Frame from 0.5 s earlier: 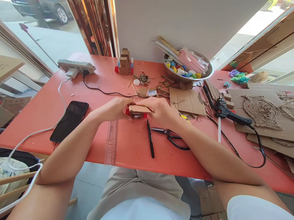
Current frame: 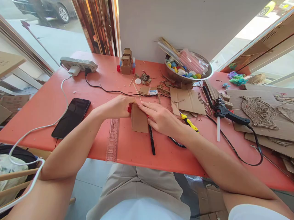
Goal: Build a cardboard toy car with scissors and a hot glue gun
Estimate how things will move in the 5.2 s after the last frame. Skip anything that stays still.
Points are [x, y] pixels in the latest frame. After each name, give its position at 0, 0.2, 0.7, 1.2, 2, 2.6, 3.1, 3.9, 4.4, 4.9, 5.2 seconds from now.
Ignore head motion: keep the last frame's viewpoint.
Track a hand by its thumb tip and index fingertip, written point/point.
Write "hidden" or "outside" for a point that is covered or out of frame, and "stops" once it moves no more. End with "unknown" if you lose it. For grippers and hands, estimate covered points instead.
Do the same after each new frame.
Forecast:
folded brown cardboard strip: [139, 117] [139, 116] [142, 104] [143, 97] [147, 93] [152, 90] [154, 90] [146, 97] [145, 96] [152, 85] [152, 85]
cardboard car chassis with red wheels: [131, 109] [131, 108] [141, 109] [144, 109] [148, 107] [148, 105] [146, 107] [142, 105] [142, 105] [145, 103] [146, 104]
left hand: [130, 112]/[137, 110] [130, 112]/[136, 110] [136, 109]/[137, 100] [141, 108]/[140, 100] [146, 106]/[144, 99] [150, 110]/[147, 95] [146, 108]/[149, 98] [146, 108]/[145, 101] [145, 106]/[143, 102] [143, 104]/[144, 96] [143, 104]/[146, 94]
right hand: [146, 116]/[132, 105] [146, 115]/[133, 105] [141, 113]/[135, 101] [139, 110]/[140, 99] [142, 106]/[145, 96] [144, 106]/[148, 97] [153, 98]/[159, 75] [144, 90]/[139, 92] [145, 89]/[138, 90] [150, 90]/[146, 66] [148, 93]/[147, 93]

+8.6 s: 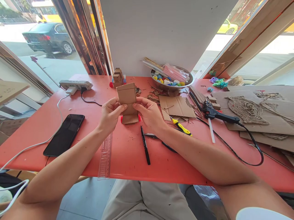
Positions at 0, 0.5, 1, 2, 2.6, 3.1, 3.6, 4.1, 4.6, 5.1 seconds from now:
folded brown cardboard strip: [128, 101] [129, 104] [132, 107] [134, 115] [135, 111] [139, 123] [136, 118] [131, 105] [123, 107] [129, 112]
left hand: [130, 106]/[126, 105] [131, 107]/[124, 107] [127, 96]/[126, 107] [134, 110]/[131, 105] [135, 109]/[136, 109] [145, 121]/[133, 125] [139, 113]/[135, 118] [115, 101]/[137, 103] [133, 107]/[128, 101] [136, 110]/[127, 102]
right hand: [130, 105]/[128, 104] [129, 106]/[133, 104] [136, 103]/[134, 104] [130, 110]/[132, 112] [130, 104]/[135, 107] [128, 114]/[145, 117] [128, 110]/[149, 113] [140, 97]/[142, 108] [127, 110]/[128, 106] [134, 108]/[129, 107]

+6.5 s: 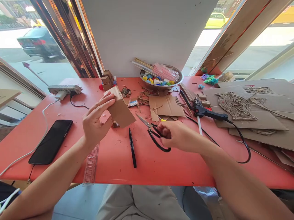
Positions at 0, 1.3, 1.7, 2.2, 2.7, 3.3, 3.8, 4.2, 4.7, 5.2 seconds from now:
folded brown cardboard strip: [119, 108] [114, 107] [116, 110] [117, 113] [115, 112] [118, 116] [118, 116] [120, 118] [122, 120] [124, 122]
black-handled scissors: [154, 131] [134, 122] [122, 132] [128, 133] [127, 133] [127, 133] [128, 133] [130, 133] [132, 133] [134, 132]
left hand: [116, 113]/[115, 101] [113, 106]/[114, 101] [116, 108]/[115, 105] [119, 111]/[117, 106] [119, 111]/[116, 106] [123, 115]/[120, 109] [122, 115]/[120, 109] [125, 119]/[122, 111] [128, 121]/[125, 114] [129, 124]/[126, 116]
right hand: [159, 141]/[162, 136] [131, 124]/[134, 126] [124, 133]/[136, 136] [118, 133]/[130, 139] [120, 128]/[134, 140] [123, 130]/[134, 140] [120, 130]/[134, 143] [120, 129]/[130, 142] [123, 128]/[129, 141] [123, 127]/[127, 140]

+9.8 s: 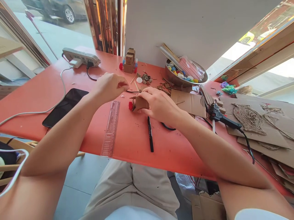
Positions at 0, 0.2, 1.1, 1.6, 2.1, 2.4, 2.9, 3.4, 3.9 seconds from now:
folded brown cardboard strip: [142, 103] [140, 105] [149, 96] [152, 96] stops
cardboard car chassis with red wheels: [134, 105] [134, 105] [141, 97] [144, 97] stops
left hand: [127, 87]/[126, 89] [128, 91]/[129, 93] [141, 99]/[140, 104] [148, 87]/[153, 99] [149, 85]/[154, 96] stops
right hand: [138, 109]/[135, 100] [136, 111]/[134, 101] [141, 104]/[140, 94] [146, 103]/[140, 87] [146, 100]/[141, 84] [147, 100]/[143, 84] [148, 101]/[144, 85] [147, 101]/[143, 88] [146, 101]/[143, 91]

